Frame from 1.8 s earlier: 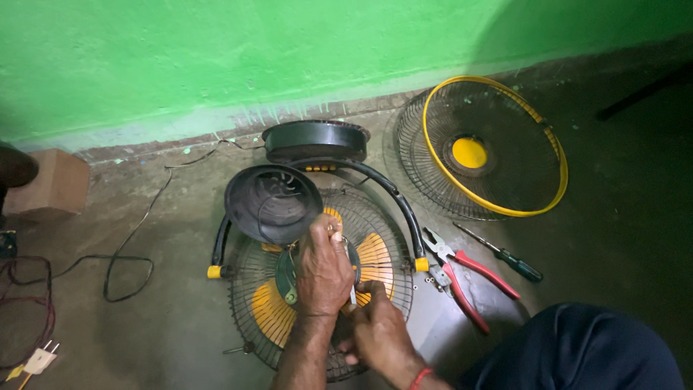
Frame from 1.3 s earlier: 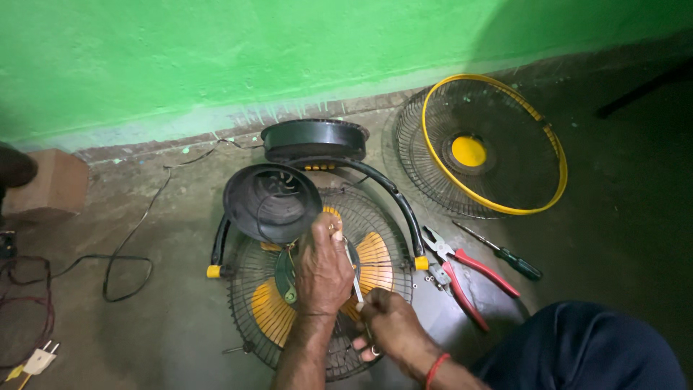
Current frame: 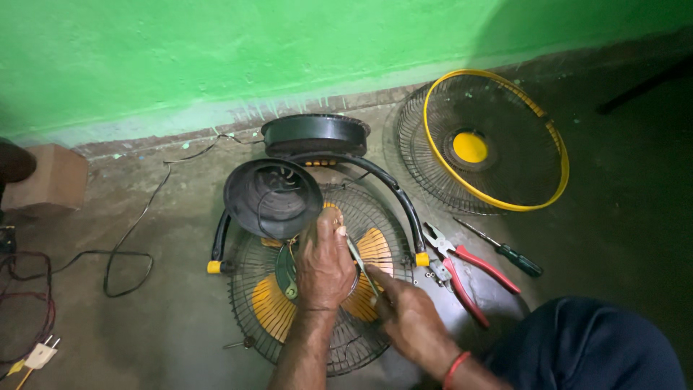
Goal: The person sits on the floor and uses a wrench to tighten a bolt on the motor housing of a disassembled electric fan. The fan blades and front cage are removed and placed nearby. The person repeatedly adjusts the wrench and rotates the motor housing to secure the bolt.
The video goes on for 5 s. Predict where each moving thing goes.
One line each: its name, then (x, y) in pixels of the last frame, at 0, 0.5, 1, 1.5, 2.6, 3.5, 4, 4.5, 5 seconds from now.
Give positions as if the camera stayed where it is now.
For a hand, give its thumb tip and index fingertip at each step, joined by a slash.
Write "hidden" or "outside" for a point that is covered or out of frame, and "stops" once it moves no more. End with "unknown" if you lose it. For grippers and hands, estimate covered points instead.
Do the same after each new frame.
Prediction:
silver metal wrench: (367, 277) (368, 266) (377, 259) (371, 265) (379, 252) (362, 268) (355, 264) stops
right hand: (375, 298)/(367, 260) (395, 304)/(373, 264) (411, 291)/(382, 257) (413, 308)/(372, 261) (414, 274)/(385, 243) (384, 302)/(368, 261) (367, 306)/(356, 261) (362, 307)/(354, 283) (368, 314)/(365, 267)

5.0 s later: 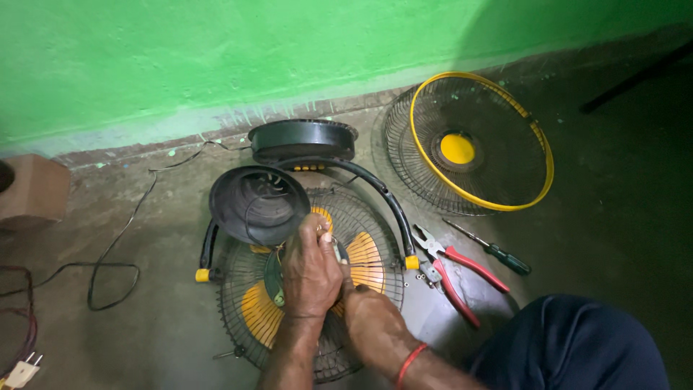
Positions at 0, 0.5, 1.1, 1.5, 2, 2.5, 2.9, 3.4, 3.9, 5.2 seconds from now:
right hand: (360, 315)/(355, 268) (331, 325)/(340, 313) (383, 314)/(357, 259) (372, 314)/(352, 265) (382, 310)/(358, 261) (379, 308)/(354, 261) (379, 309)/(354, 261) (381, 310)/(357, 261) (377, 306)/(355, 256) (384, 301)/(355, 256)

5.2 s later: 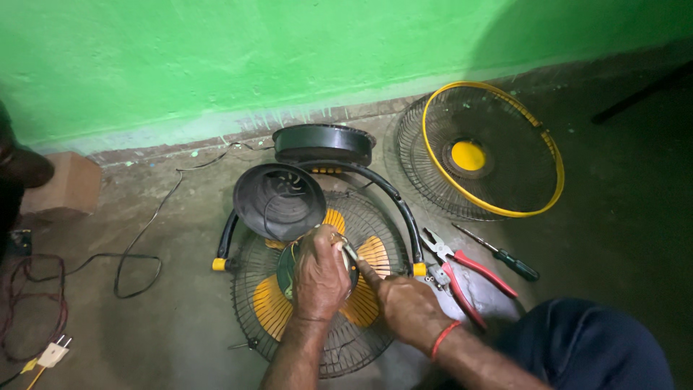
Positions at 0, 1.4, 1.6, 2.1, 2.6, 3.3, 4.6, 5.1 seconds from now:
silver metal wrench: (356, 260) (370, 272) (387, 280) (380, 323) (372, 331) (371, 327) (373, 332) (369, 340)
amber-handled screwdriver: (336, 238) (331, 231) (307, 244) (297, 296) (300, 302) (309, 303) hidden hidden
left hand: (338, 244)/(330, 226) (333, 239)/(326, 218) (310, 247)/(292, 226) (304, 299)/(293, 285) (307, 304)/(297, 289) (314, 308)/(306, 293) (330, 305)/(327, 279) (330, 302)/(327, 279)
right hand: (394, 300)/(366, 257) (390, 296)/(382, 264) (401, 297)/(386, 286) (388, 337)/(380, 331) (382, 349)/(375, 342) (388, 348)/(372, 342) (389, 350)/(371, 346) (376, 354)/(364, 349)

